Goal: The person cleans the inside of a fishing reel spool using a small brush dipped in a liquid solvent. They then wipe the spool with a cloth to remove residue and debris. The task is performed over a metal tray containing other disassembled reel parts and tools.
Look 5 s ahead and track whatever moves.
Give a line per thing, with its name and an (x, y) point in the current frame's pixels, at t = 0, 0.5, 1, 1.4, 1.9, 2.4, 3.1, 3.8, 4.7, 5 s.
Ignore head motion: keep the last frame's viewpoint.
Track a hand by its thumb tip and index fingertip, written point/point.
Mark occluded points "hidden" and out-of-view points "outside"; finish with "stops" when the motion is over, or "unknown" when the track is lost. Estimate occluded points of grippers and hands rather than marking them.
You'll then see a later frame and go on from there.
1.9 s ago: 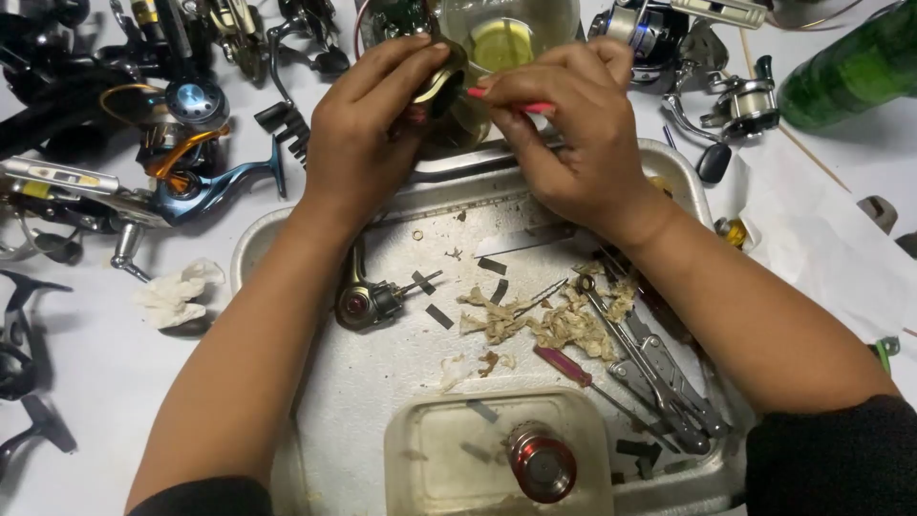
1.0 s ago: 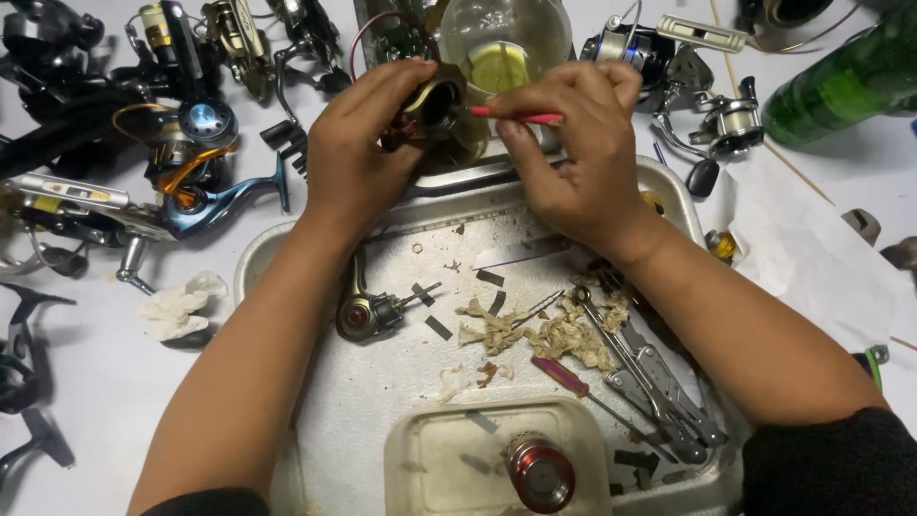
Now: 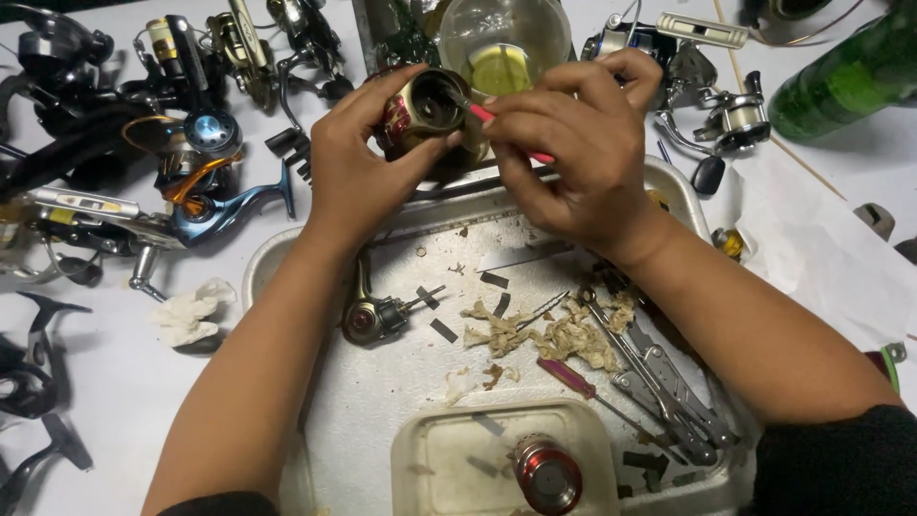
red and gold reel rotor with wire bail: (426, 110) (423, 109) (423, 110) (425, 107) (433, 87) (448, 87) (442, 83) (403, 94) (418, 82) (417, 79)
small red-handled brush: (504, 130) (493, 126) (500, 114) (502, 118) (512, 114) (539, 115) (526, 119) (512, 117) (486, 129) (496, 113)
left hand: (458, 139)/(424, 68) (455, 139)/(424, 62) (443, 139)/(420, 61) (441, 133)/(428, 73) (412, 101)/(446, 77) (447, 109)/(464, 90) (450, 104)/(457, 81) (386, 97)/(407, 54) (372, 97)/(423, 61) (374, 92)/(421, 58)
right hand: (491, 139)/(496, 135) (503, 145)/(494, 129) (507, 128)/(504, 114) (502, 132)/(498, 120) (507, 122)/(501, 116) (528, 120)/(530, 118) (517, 125)/(519, 122) (510, 121)/(506, 122) (481, 148)/(475, 129) (497, 129)/(483, 123)

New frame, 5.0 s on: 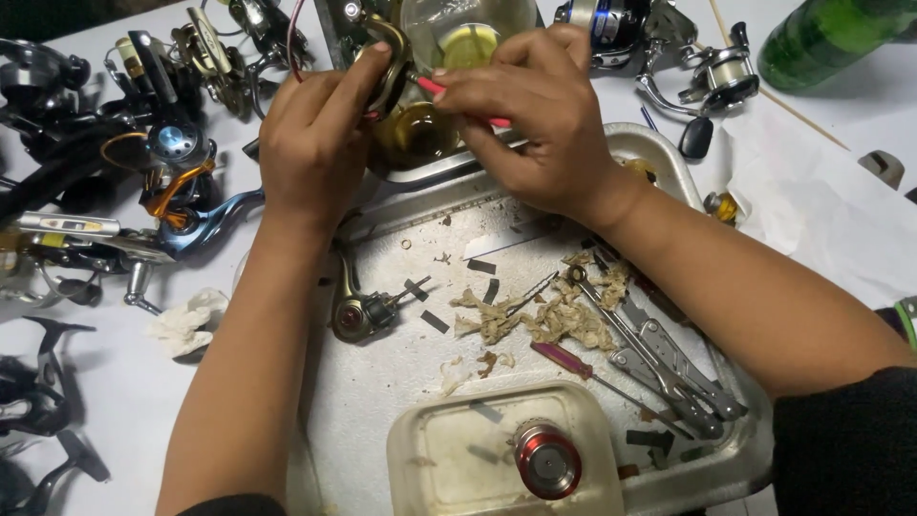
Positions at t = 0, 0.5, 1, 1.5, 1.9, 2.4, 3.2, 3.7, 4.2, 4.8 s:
small red-handled brush: (456, 97) (455, 107) (453, 113) (452, 108) (444, 114) (450, 109) (444, 123) (449, 100) (457, 90) (457, 98)
left hand: (337, 89)/(375, 49) (347, 86)/(377, 51) (355, 89)/(371, 49) (384, 96)/(373, 51) (388, 93)/(372, 40) (391, 101)/(378, 43) (392, 105)/(383, 52) (400, 117)/(386, 54) (395, 113)/(382, 55) (389, 107)/(379, 50)
right hand: (459, 114)/(443, 109) (455, 123)/(442, 113) (458, 131)/(441, 116) (454, 117)/(441, 115) (447, 123)/(437, 121) (454, 122)/(443, 114) (446, 133)/(431, 124) (449, 110)/(435, 104) (458, 103)/(447, 95) (454, 107)/(445, 107)

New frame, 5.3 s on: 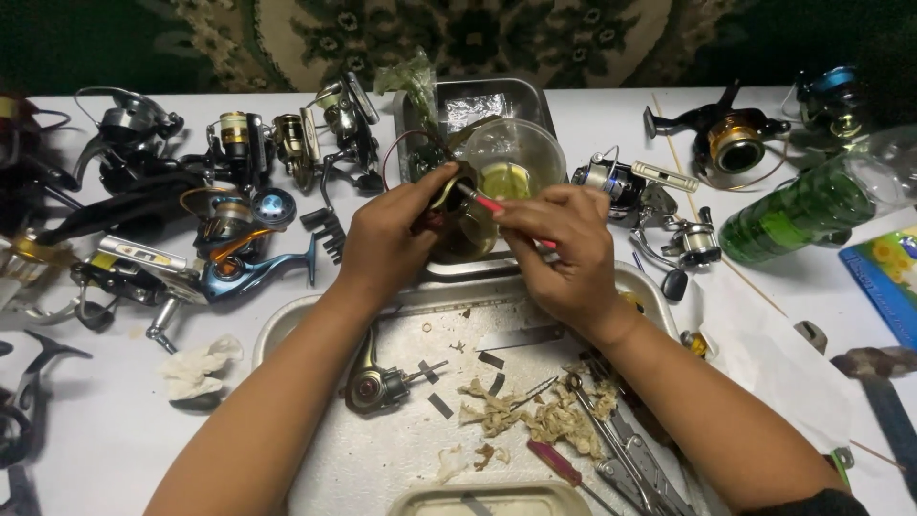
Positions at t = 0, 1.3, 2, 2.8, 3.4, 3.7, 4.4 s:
red and gold reel rotor with wire bail: (447, 192) (443, 199) (450, 194) (468, 197) (472, 197) (472, 194) (415, 179)
small red-handled brush: (509, 218) (521, 206) (525, 220) (550, 221) (549, 224) (548, 223) (504, 234)
left hand: (444, 215)/(451, 170) (448, 227)/(448, 169) (448, 213)/(462, 184) (468, 219)/(486, 206) (476, 227)/(486, 208) (477, 233)/(486, 203) (415, 195)/(417, 145)
right hand: (506, 226)/(501, 221) (523, 213)/(517, 207) (520, 225)/(514, 222) (552, 222)/(546, 225) (550, 227)/(543, 226) (549, 225)/(542, 226) (504, 237)/(500, 233)

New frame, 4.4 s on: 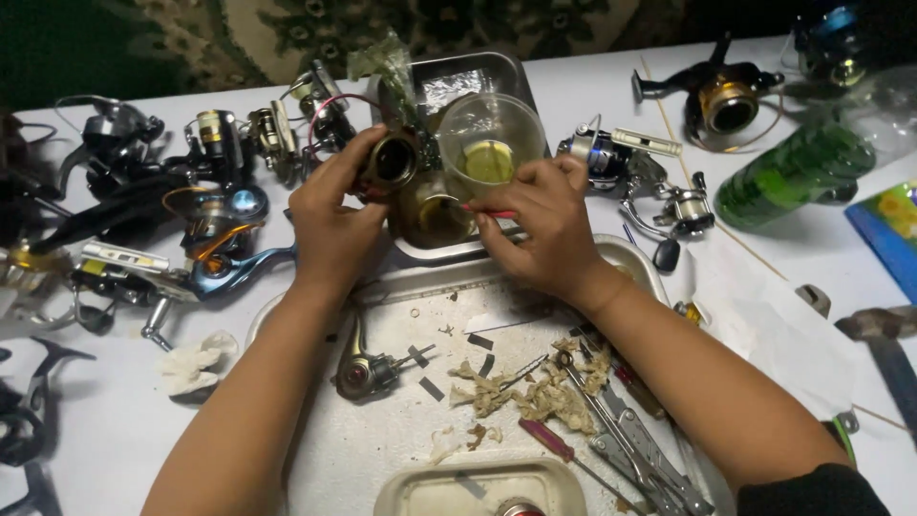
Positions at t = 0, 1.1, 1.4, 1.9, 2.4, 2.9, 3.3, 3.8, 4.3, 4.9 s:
red and gold reel rotor with wire bail: (385, 162) (422, 182) (406, 175) (405, 173) (409, 173) (413, 175) (415, 178) (420, 180) stops
small red-handled brush: (481, 212) (477, 210) (476, 213) (507, 192) (477, 185) (460, 207) (469, 200) (446, 223) (457, 225) (475, 211)
left hand: (389, 178)/(382, 126) (418, 194)/(432, 160) (424, 192)/(409, 143) (427, 194)/(401, 135) (440, 203)/(411, 134) (440, 218)/(417, 145) (435, 217)/(417, 144) (437, 204)/(419, 146) (422, 207)/(424, 154) (419, 198)/(426, 154)
right hand: (482, 215)/(477, 211) (476, 214)/(472, 212) (475, 216)/(475, 212) (511, 205)/(507, 196) (476, 196)/(470, 190) (458, 217)/(450, 214) (466, 210)/(459, 213) (449, 232)/(439, 236) (458, 232)/(448, 232) (467, 216)/(463, 212)

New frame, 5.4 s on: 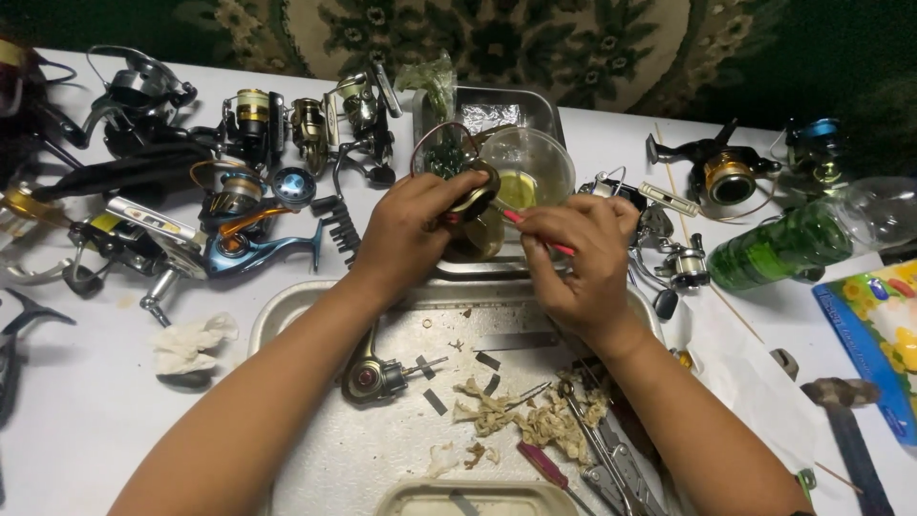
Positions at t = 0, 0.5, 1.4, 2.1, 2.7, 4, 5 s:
red and gold reel rotor with wire bail: (467, 195) (462, 190) (473, 190) (484, 202) (474, 197) (447, 184) (447, 191)
small red-handled brush: (530, 228) (518, 242) (546, 220) (547, 223) (541, 226) (523, 236) (516, 233)
left hand: (458, 214)/(479, 178) (457, 212)/(473, 170) (470, 208)/(488, 194) (459, 211)/(504, 210) (449, 210)/(494, 200) (450, 208)/(455, 158) (452, 218)/(457, 162)
right hand: (524, 236)/(519, 232) (511, 247)/(507, 245) (552, 222)/(547, 221) (541, 226)/(536, 222) (535, 229)/(527, 227) (523, 240)/(519, 237) (514, 236)/(510, 235)

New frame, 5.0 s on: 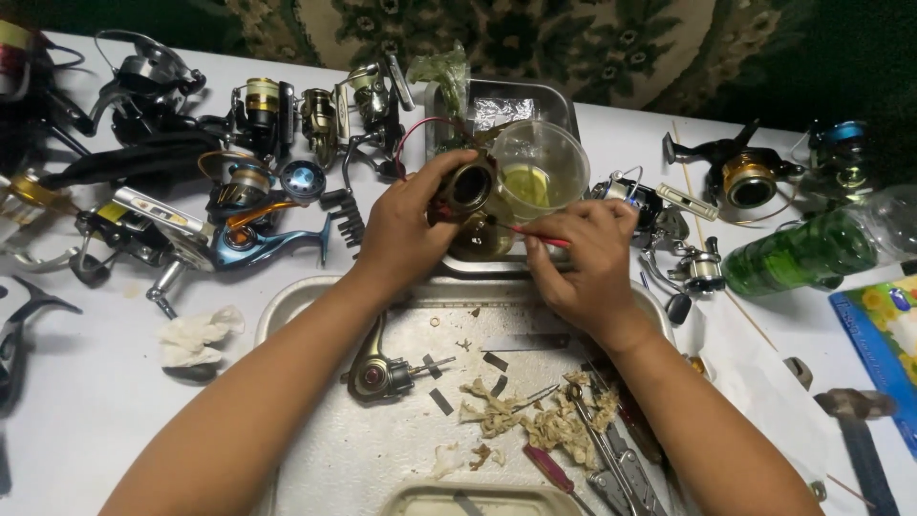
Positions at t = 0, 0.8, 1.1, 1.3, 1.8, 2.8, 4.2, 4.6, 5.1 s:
red and gold reel rotor with wire bail: (461, 188) (460, 180) (472, 190) (472, 191) (472, 193) (471, 194) (475, 201) stops
small red-handled brush: (532, 234) (574, 194) (531, 211) (552, 207) (537, 218) (513, 227) (536, 227) (531, 215) (577, 206)
left hand: (465, 216)/(473, 158) (488, 210)/(464, 147) (490, 227)/(479, 161) (493, 223)/(480, 162) (495, 234)/(492, 161) (486, 232)/(488, 164) (483, 231)/(487, 174) (478, 229)/(488, 173) (467, 233)/(485, 174)
right hand: (530, 237)/(525, 236) (570, 197)/(567, 189) (522, 215)/(518, 209) (541, 208)/(535, 206) (530, 223)/(522, 222) (509, 234)/(505, 235) (528, 225)/(523, 226) (524, 218)/(519, 213) (574, 203)/(569, 198)

